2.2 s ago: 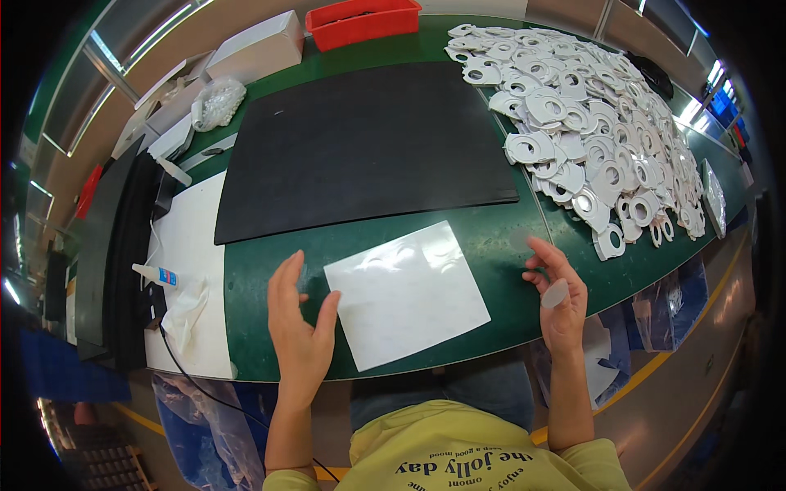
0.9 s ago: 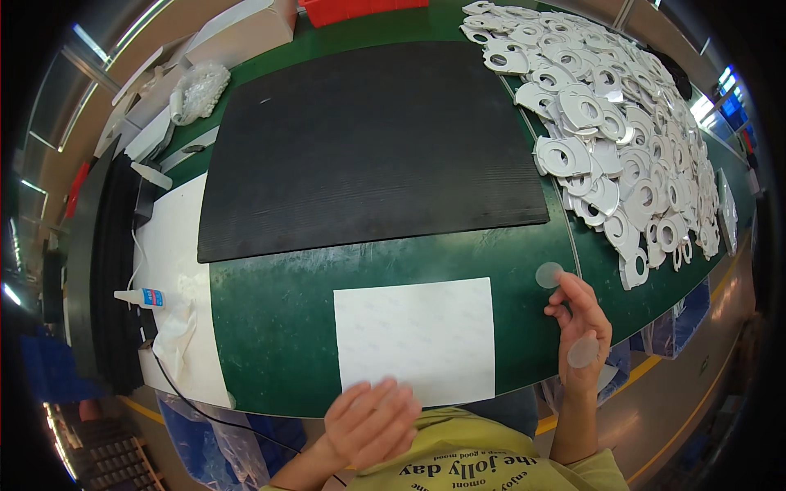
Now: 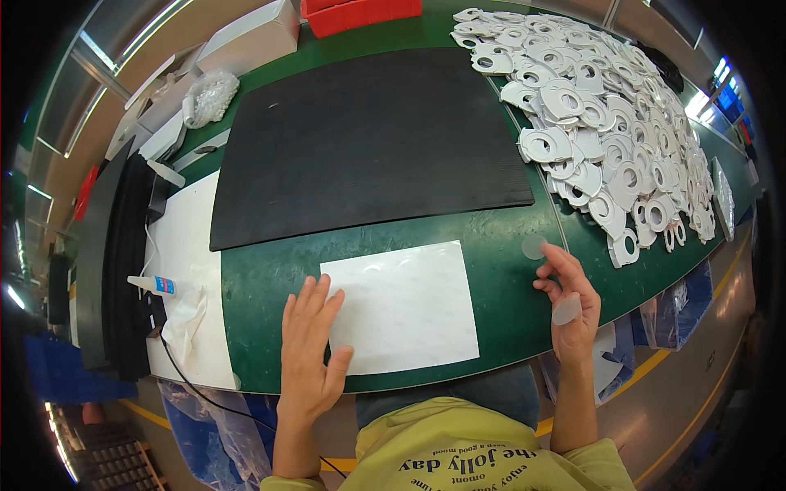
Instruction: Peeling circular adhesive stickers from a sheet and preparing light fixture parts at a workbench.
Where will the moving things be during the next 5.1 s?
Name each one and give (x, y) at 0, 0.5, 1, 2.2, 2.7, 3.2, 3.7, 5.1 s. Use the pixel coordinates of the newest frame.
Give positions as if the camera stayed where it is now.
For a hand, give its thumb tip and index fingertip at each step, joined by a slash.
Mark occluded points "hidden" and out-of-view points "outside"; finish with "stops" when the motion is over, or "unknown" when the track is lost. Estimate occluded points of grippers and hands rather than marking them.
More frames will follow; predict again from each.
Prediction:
white 3M adhesive sheet: (400, 308) (415, 343) (410, 338) (437, 352) (396, 332) (411, 316) (395, 310) (399, 308)
translucent round sticker: (536, 249) (540, 260) hidden hidden hidden (542, 252) (522, 243) (476, 301)
translucent round sticker: (568, 313) (568, 321) hidden hidden hidden (568, 313) (551, 303) (468, 404)
left hand: (347, 342)/(332, 292) (411, 467)/(406, 419) (416, 436)/(400, 391) (401, 408)/(409, 400) (359, 396)/(297, 357) (418, 407)/(415, 359) (454, 375)/(429, 298) (445, 421)/(436, 348)

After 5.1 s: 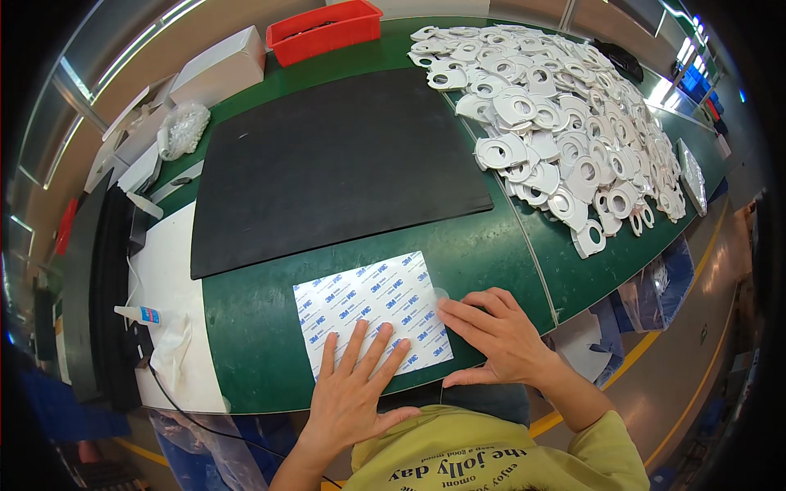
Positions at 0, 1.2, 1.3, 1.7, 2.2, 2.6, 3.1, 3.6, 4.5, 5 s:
translucent round sticker: (437, 298) (425, 297) (423, 297) (422, 298) (421, 295) stops
translucent round sticker: (441, 393) (414, 396) (414, 398) (406, 402) (408, 399) (314, 356) (246, 338) (246, 338) (273, 337) (273, 337)
large black foam mat: (336, 163) (336, 163) (336, 163) (336, 163) (336, 163) (336, 163) (336, 163) (336, 163) (270, 161) (299, 154)
left hand: (424, 413)/(405, 345) (397, 415)/(382, 348) unknown
right hand: (446, 386)/(447, 313) (416, 389)/(419, 316) (417, 391)/(418, 318) (409, 394)/(410, 320) (404, 387)/(402, 320) (304, 355)/(309, 327) (236, 345)/(235, 345) (236, 351)/(236, 347) (405, 246)/(426, 188) (434, 224)/(447, 171)

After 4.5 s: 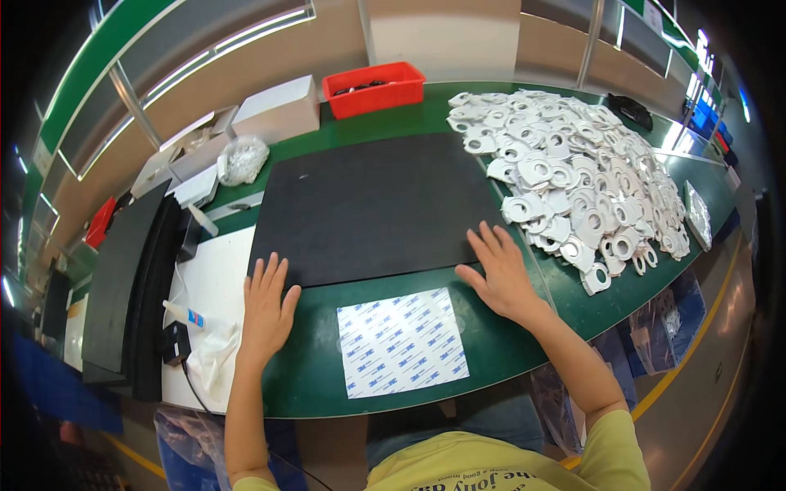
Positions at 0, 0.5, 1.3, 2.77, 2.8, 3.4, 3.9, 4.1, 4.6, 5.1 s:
right hand: (462, 270)/(475, 234) (478, 258)/(487, 224) (464, 348)/(458, 307) (468, 341)/(463, 310) (469, 340)/(464, 309) (467, 333)/(459, 300) (467, 332)/(459, 298) (466, 331)/(459, 298) (466, 330)/(469, 291) (506, 308)/(508, 294)

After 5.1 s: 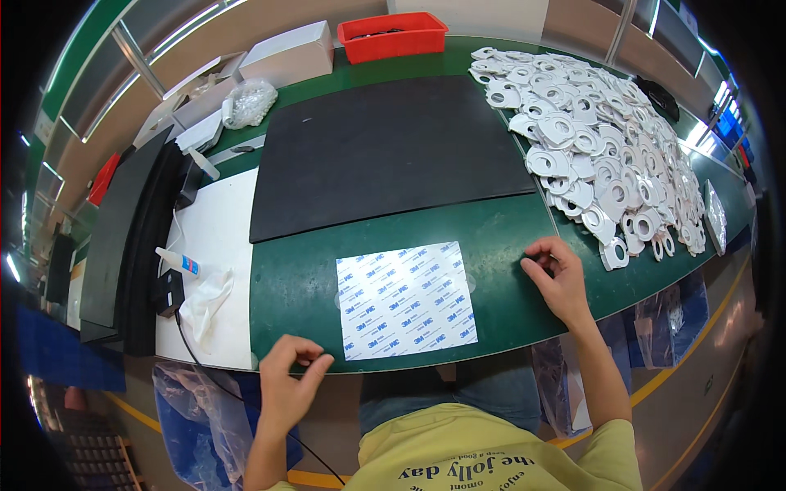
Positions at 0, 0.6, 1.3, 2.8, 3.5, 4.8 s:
left hand: (327, 359)/(315, 350) (317, 289)/(323, 271) (346, 376)/(342, 366) (261, 294)/(241, 262) (297, 245)/(267, 222) (256, 236)/(244, 216)
right hand: (527, 267)/(531, 251) (430, 271)/(437, 246) (515, 225)/(515, 221) (570, 272)/(582, 241) (565, 238)/(575, 212) (513, 195)/(513, 178)

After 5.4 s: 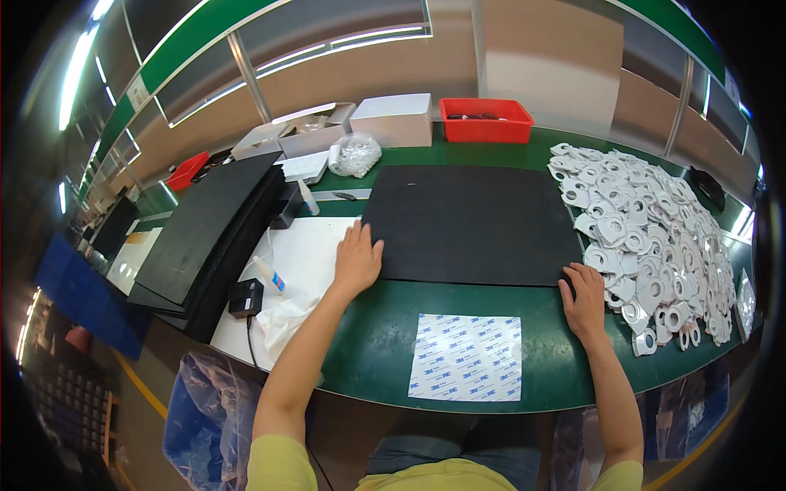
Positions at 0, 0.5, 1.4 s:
black tweezers: (345, 196) (333, 192) (307, 210)
left hand: (378, 243)/(364, 225) (346, 196)/(341, 199) (359, 157)/(346, 145)
right hand: (565, 284)/(569, 270) (550, 277)/(554, 264) (545, 256)/(549, 242)

